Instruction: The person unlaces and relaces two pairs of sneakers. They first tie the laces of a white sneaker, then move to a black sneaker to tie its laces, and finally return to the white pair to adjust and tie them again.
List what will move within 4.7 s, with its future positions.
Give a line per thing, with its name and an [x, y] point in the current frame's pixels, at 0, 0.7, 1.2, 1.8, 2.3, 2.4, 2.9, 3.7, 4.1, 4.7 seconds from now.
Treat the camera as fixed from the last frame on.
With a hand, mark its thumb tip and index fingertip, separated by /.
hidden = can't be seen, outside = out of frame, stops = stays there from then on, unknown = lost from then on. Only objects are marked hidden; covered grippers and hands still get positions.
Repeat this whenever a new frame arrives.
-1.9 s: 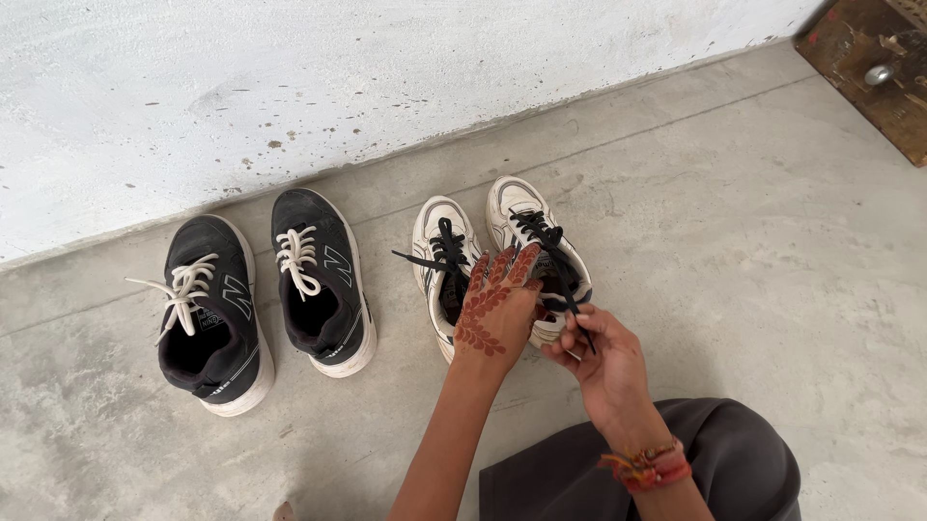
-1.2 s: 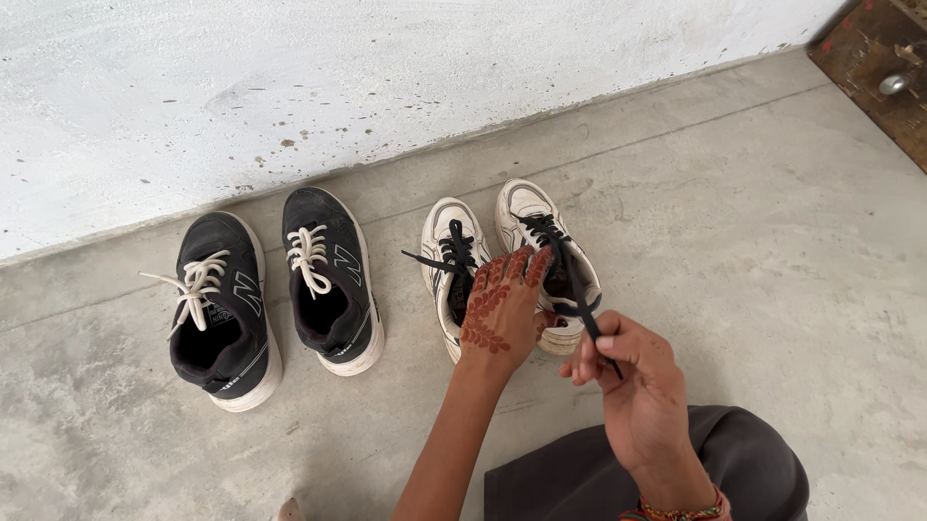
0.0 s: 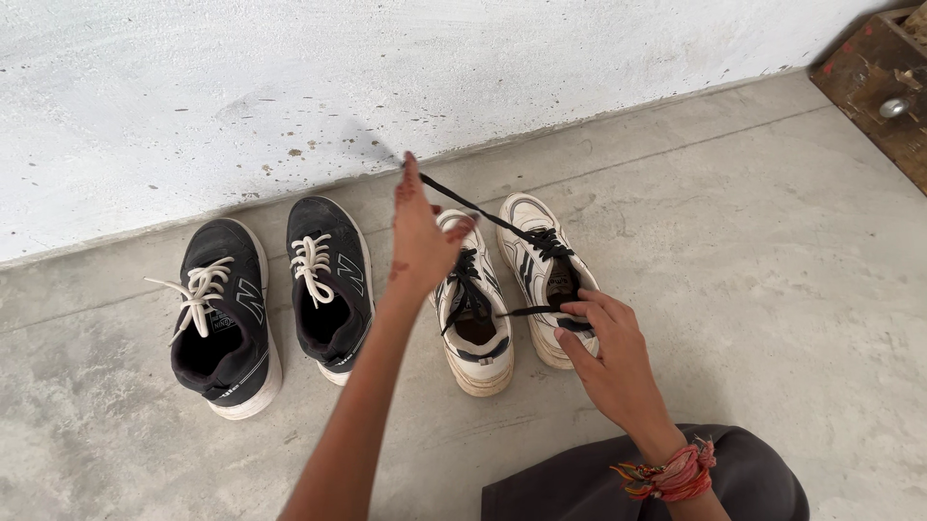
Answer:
white sneaker with black laces (right foot): [550, 275] [547, 273] [549, 280] [562, 297] stops
white sneaker with black laces (left foot): [471, 301] [471, 301] [471, 301] [471, 301] [471, 301] [471, 301] [454, 298] [443, 342] [449, 340] [463, 331]
left hand: [480, 225]/[404, 161] [513, 271]/[517, 245] [548, 270]/[553, 252] [544, 239]/[564, 253] [509, 206]/[494, 221] [507, 209]/[487, 191] [449, 292]/[435, 264] [419, 243]/[440, 250] [432, 230]/[427, 211] [430, 260]/[433, 291]
right hand: [558, 329]/[562, 303] [564, 256]/[567, 246] [575, 262]/[581, 258] [624, 243]/[627, 253] [705, 235]/[694, 235] [691, 247]/[695, 239] [498, 337]/[495, 310] [470, 410]/[474, 379] [476, 372]/[479, 351] [491, 305]/[489, 302]

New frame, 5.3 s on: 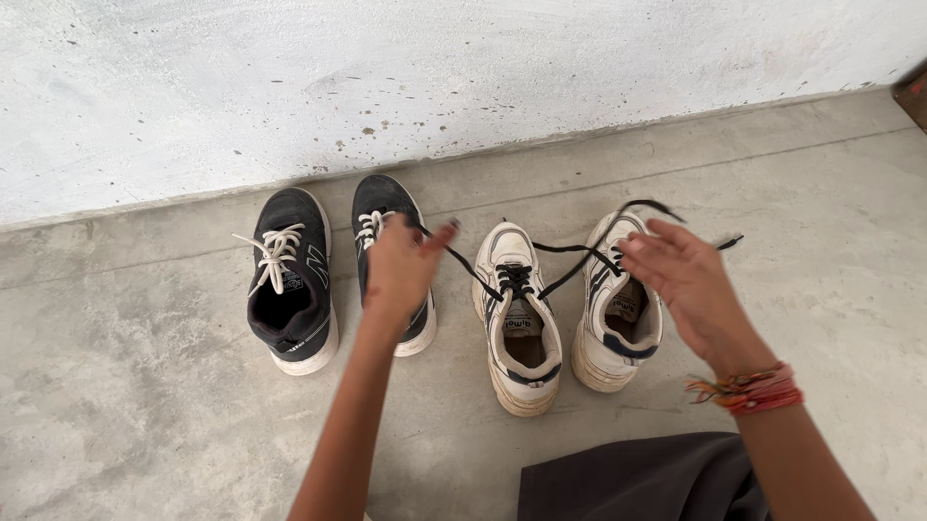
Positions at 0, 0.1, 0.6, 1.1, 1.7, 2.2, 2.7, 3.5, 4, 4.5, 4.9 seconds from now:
left hand: [455, 227]/[419, 238] [493, 258]/[443, 243] [495, 310]/[492, 282] [504, 311]/[494, 283] [604, 293]/[603, 249] [603, 289]/[612, 263] [486, 220]/[498, 216] [616, 271]/[601, 284] [651, 235]/[654, 228] [656, 250]/[627, 254] [639, 280]/[630, 228]
right hand: [638, 242]/[643, 224] [606, 267]/[601, 250] [551, 322]/[537, 281] [550, 323]/[541, 286] [652, 310]/[653, 281] [663, 293]/[669, 289] [766, 289]/[770, 289] [683, 274]/[682, 277] [648, 264]/[638, 264] [665, 256]/[655, 253] [666, 260]/[656, 254]

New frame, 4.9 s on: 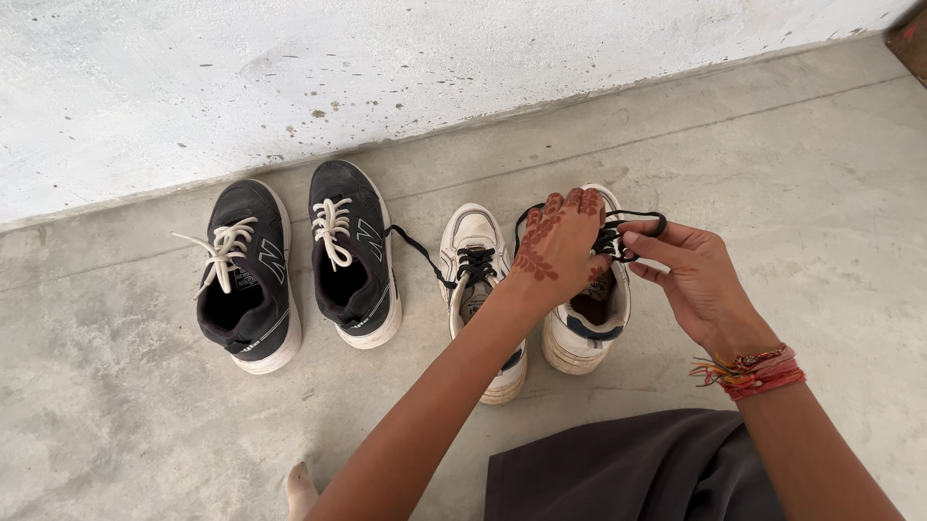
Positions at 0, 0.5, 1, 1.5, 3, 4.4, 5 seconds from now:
left hand: [609, 259]/[599, 204] [605, 251]/[611, 228] [557, 167]/[541, 140] [437, 180]/[432, 169] [591, 222]/[609, 220] [618, 227]/[631, 225] [610, 243]/[606, 190]
right hand: [635, 237]/[626, 231] [624, 249]/[623, 230] [685, 238]/[670, 237] [744, 273]/[727, 275] [659, 234]/[650, 248] [625, 243]/[622, 236] [631, 244]/[620, 231]

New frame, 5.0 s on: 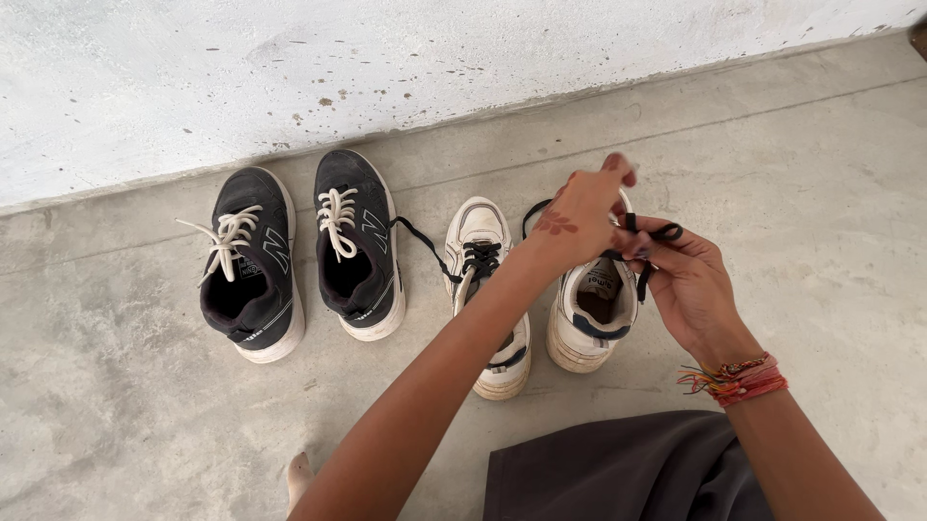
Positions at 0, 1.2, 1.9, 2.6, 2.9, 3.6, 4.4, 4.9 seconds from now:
left hand: [626, 239]/[623, 186] [611, 250]/[611, 217] [620, 223]/[631, 226] [605, 211]/[603, 216] [597, 208]/[598, 213] [601, 216]/[586, 222] [603, 220]/[591, 223] [625, 240]/[595, 228]
right hand: [648, 241]/[636, 227] [627, 247]/[628, 233] [630, 268]/[619, 248] [636, 263]/[638, 251] [643, 279]/[651, 267] [647, 314]/[652, 308] [648, 323]/[653, 317] [626, 307]/[639, 290]

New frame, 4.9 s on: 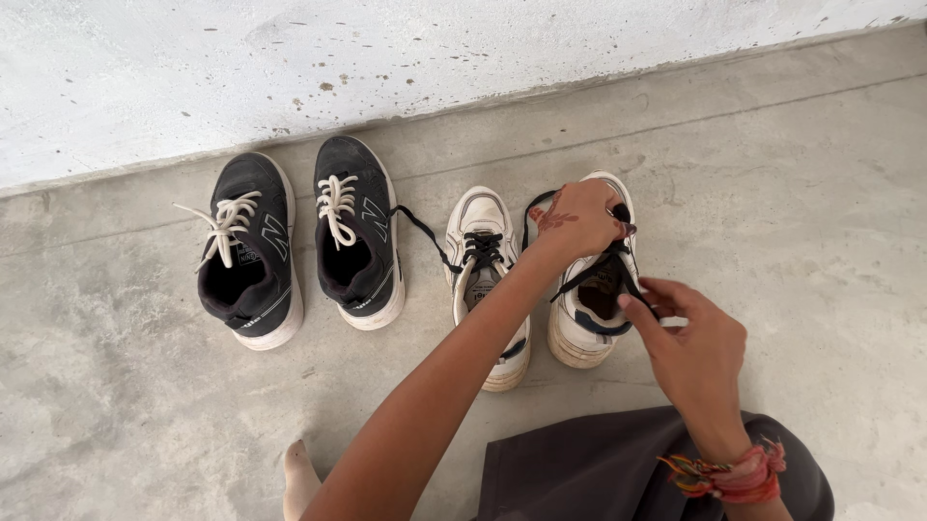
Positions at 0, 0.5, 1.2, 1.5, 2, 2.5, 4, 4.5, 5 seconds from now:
white sneaker with black laces (left foot): [487, 285] [487, 285] [487, 285] [487, 287] [483, 318] [482, 325] [481, 324] [475, 327] [470, 327]
left hand: [630, 232]/[600, 219] [621, 222]/[614, 210] [563, 211]/[548, 189] [472, 272]/[440, 253] [464, 343]/[432, 291] [472, 294]/[472, 286] [457, 299]/[459, 304] [497, 285]/[494, 268] [461, 310]/[479, 287]
right hand: [629, 299]/[643, 282] [617, 296]/[634, 302] [639, 295]/[656, 278] [538, 308]/[549, 277] [525, 329]/[529, 308] [511, 308]/[513, 304] [525, 312]/[524, 318] [493, 315]/[492, 311] [509, 301]/[502, 323]

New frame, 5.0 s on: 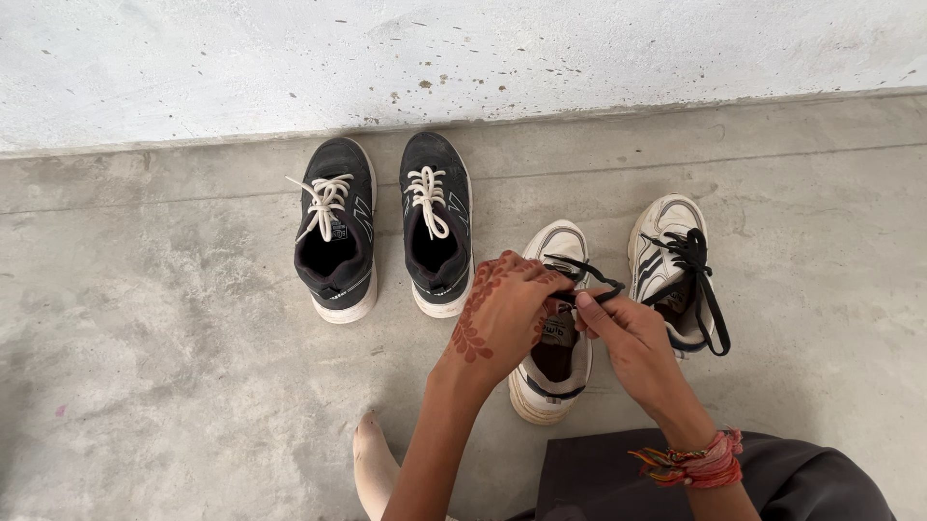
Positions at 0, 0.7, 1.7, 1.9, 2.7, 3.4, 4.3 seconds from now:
left hand: [549, 303]/[568, 284] [563, 306]/[552, 299] [451, 240]/[473, 250] [423, 242]/[449, 252] [410, 256]/[433, 261] [407, 268]/[419, 270] [513, 306]/[520, 304]
right hand: [586, 301]/[573, 322] [581, 313]/[575, 296] [659, 295]/[639, 298] [672, 301]/[652, 302] [700, 316]/[686, 315] [707, 327]/[697, 333] [600, 340]/[604, 329]

